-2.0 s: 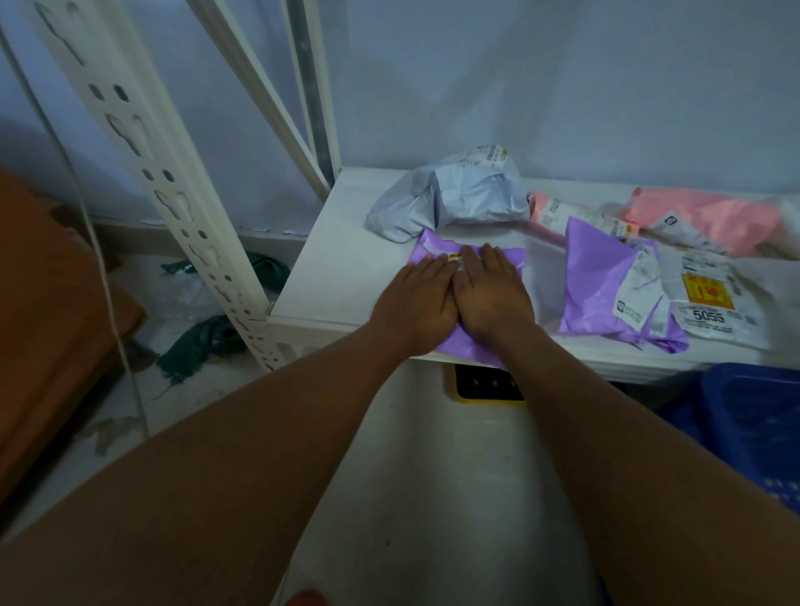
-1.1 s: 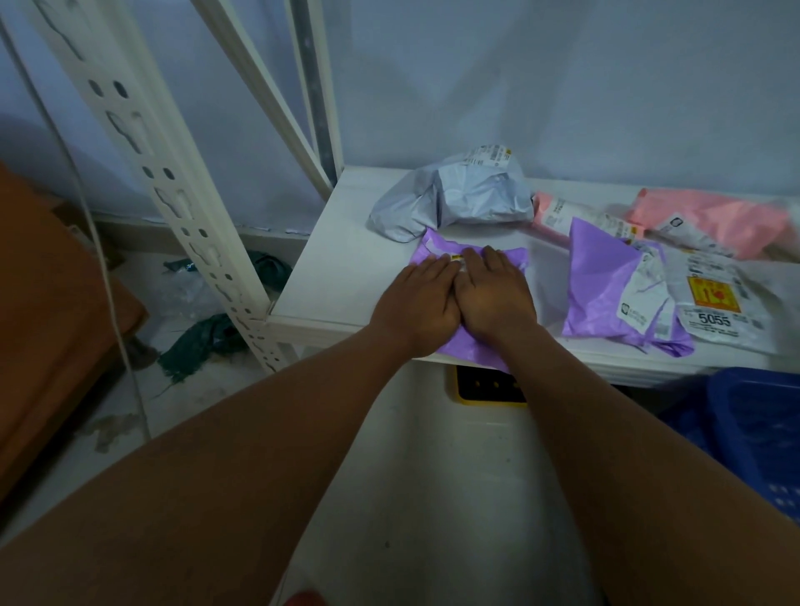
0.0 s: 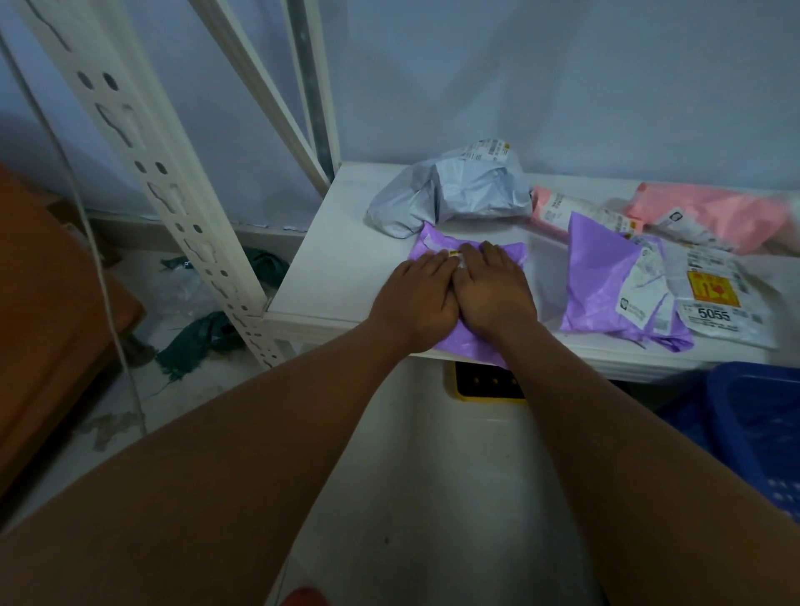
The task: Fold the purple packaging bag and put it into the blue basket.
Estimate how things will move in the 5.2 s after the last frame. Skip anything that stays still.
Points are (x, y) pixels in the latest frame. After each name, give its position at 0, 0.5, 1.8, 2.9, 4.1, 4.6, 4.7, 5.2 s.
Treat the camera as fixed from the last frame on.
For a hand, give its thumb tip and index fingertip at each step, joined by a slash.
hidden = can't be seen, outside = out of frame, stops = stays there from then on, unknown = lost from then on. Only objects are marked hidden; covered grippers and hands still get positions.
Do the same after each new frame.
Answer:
left hand: (453, 286)/(450, 266) (453, 286)/(449, 263) (454, 289)/(448, 260) (455, 286)/(448, 253) (456, 290)/(441, 252) (449, 289)/(436, 254) (449, 288)/(438, 249) (446, 298)/(425, 252)
right hand: (460, 264)/(466, 252) (459, 265)/(466, 252) (489, 246)/(481, 241) (473, 302)/(489, 285) (476, 256)/(464, 260) (454, 267)/(457, 258) (469, 266)/(475, 267) (460, 276)/(476, 262)

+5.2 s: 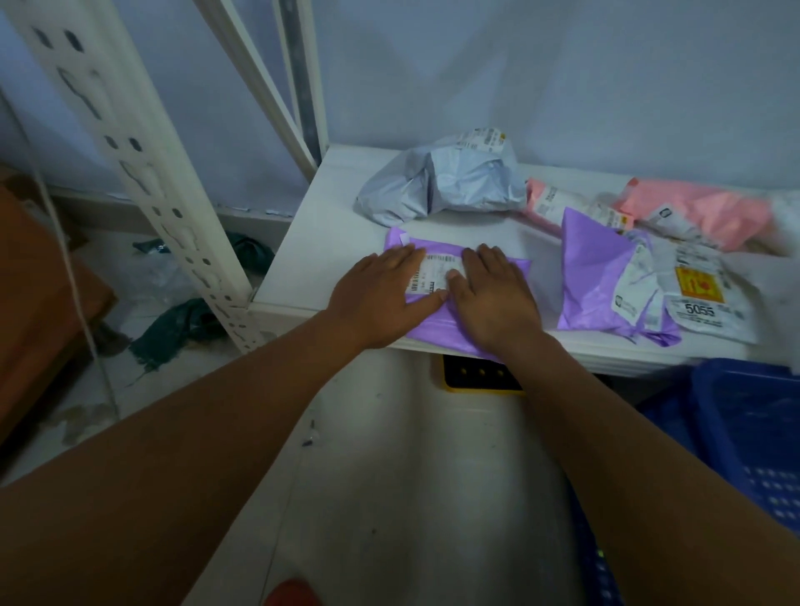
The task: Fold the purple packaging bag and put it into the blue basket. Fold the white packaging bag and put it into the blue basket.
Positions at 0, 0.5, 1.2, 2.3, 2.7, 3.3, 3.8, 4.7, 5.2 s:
flat purple mailer bag: (450, 290) (415, 297) (425, 339) outside outside (738, 533) (726, 534) outside hidden
left hand: (441, 292)/(419, 243) (363, 278)/(307, 265) (383, 333)/(385, 323) outside outside/(785, 515) (665, 497)/(678, 514) (680, 504)/(660, 472) (760, 297)/(721, 286) (491, 179)/(458, 194)
right hand: (456, 270)/(470, 255) (476, 303)/(490, 295) (457, 346)/(458, 345) outside outside (764, 539)/(774, 551) (781, 544)/(784, 547) outside (551, 263)/(557, 279)

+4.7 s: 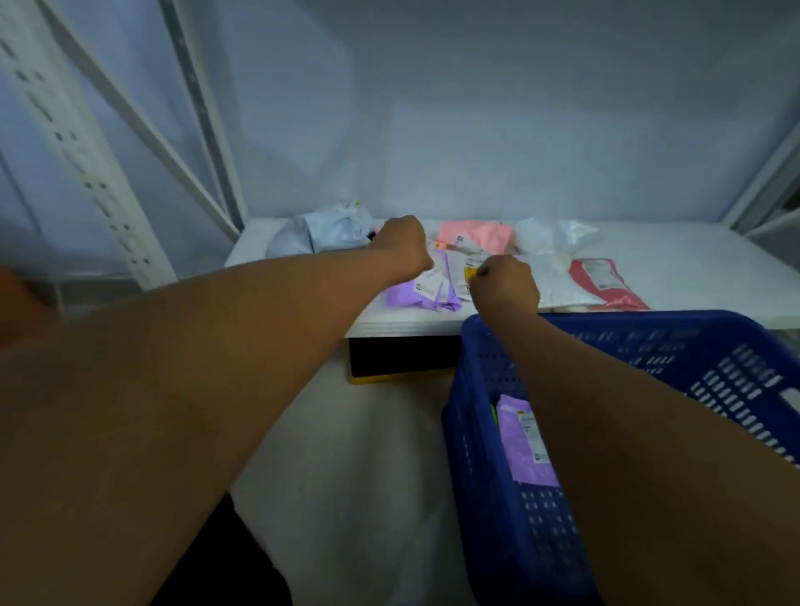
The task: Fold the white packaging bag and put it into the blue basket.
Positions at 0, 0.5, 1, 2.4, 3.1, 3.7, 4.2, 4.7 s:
grayish-white packaging bag: (321, 232) (321, 232) (333, 233) (327, 228) (301, 230) (319, 277) (333, 289) (324, 296)
left hand: (425, 264)/(414, 262) (329, 229)/(317, 239) (291, 257)/(258, 223) (279, 257)/(282, 255) (255, 237)/(281, 246) (288, 322)/(283, 329) (324, 236)/(327, 232) (304, 264)/(304, 250)
right hand: (486, 284)/(480, 292) (365, 268)/(371, 276) (331, 253)/(334, 255) (303, 284)/(315, 284) (329, 249)/(333, 261) (329, 278)/(341, 275) (350, 245)/(351, 240) (320, 257)/(338, 262)

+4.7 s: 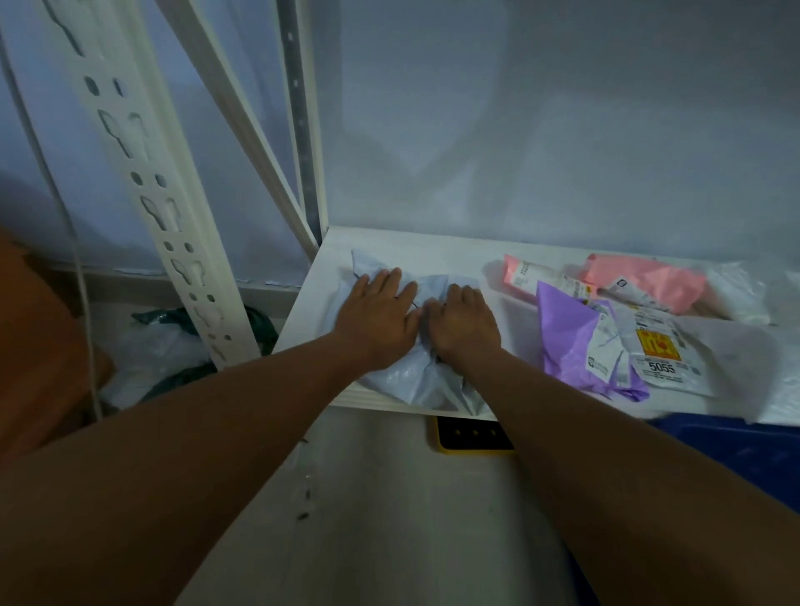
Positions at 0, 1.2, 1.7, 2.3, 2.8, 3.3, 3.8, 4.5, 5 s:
left hand: (421, 308)/(412, 281) (418, 323)/(408, 285) (409, 319)/(402, 287) (410, 324)/(399, 286) (415, 331)/(396, 293) (413, 317)/(413, 292) (406, 324)/(392, 310) (425, 339)/(413, 298) (429, 341)/(437, 308)
right hand: (437, 296)/(452, 301) (422, 309)/(437, 285) (418, 312)/(432, 286) (431, 306)/(437, 288) (419, 328)/(430, 284) (418, 323)/(426, 290) (426, 331)/(430, 332) (434, 326)/(452, 292) (442, 322)/(451, 290)

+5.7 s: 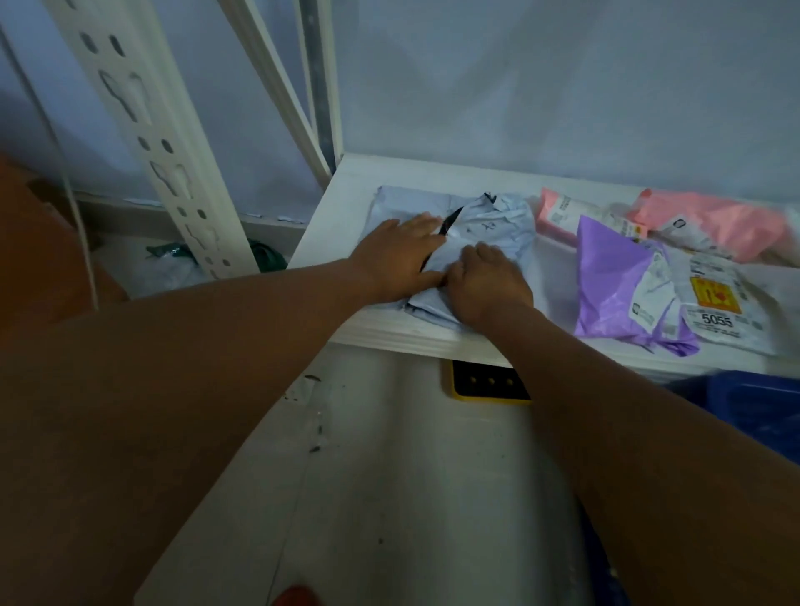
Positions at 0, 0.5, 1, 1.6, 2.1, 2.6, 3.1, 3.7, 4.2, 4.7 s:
left hand: (447, 274)/(443, 235) (446, 287)/(435, 239) (443, 289)/(435, 238) (444, 289)/(435, 236) (444, 285)/(435, 237) (438, 276)/(434, 236) (442, 213)/(434, 168) (446, 229)/(442, 192) (445, 228)/(442, 192) (443, 224)/(436, 185)
right hand: (454, 262)/(469, 261) (450, 268)/(471, 228) (449, 270)/(468, 236) (453, 269)/(468, 236) (452, 270)/(467, 236) (456, 270)/(468, 238) (486, 210)/(488, 197) (455, 232)/(472, 194) (453, 231)/(470, 194) (462, 218)/(466, 198)

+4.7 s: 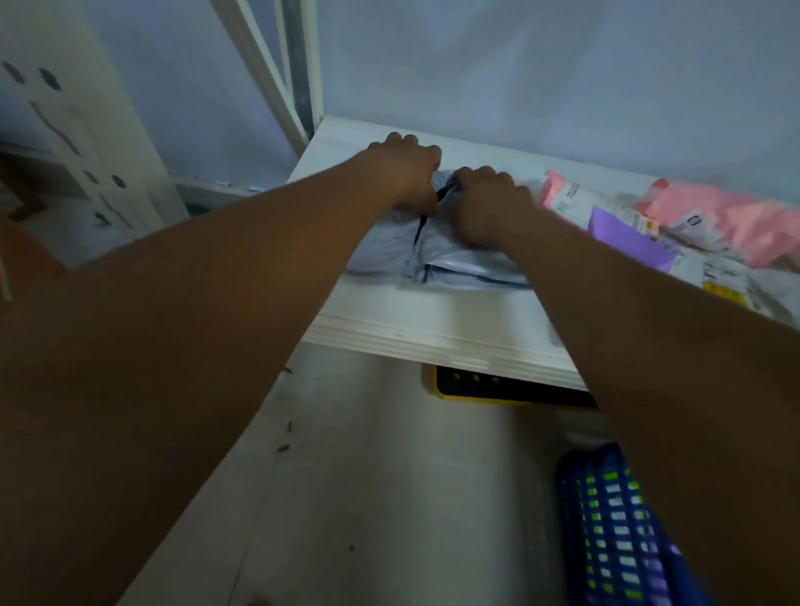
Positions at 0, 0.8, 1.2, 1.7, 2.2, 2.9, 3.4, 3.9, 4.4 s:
grayish-white packaging bag: (438, 231) (449, 262) (447, 259) (442, 258) (436, 259) (428, 257) (423, 253) stops
left hand: (433, 209)/(427, 163) (460, 233)/(450, 187) (462, 237)/(446, 201) (459, 237)/(443, 202) (451, 233)/(430, 190) (446, 257)/(430, 217) stops
right hand: (455, 203)/(460, 181) (471, 235)/(475, 229) (472, 243)/(476, 246) (465, 243)/(479, 243) (451, 246)/(465, 236) (452, 261)/(472, 228) stops

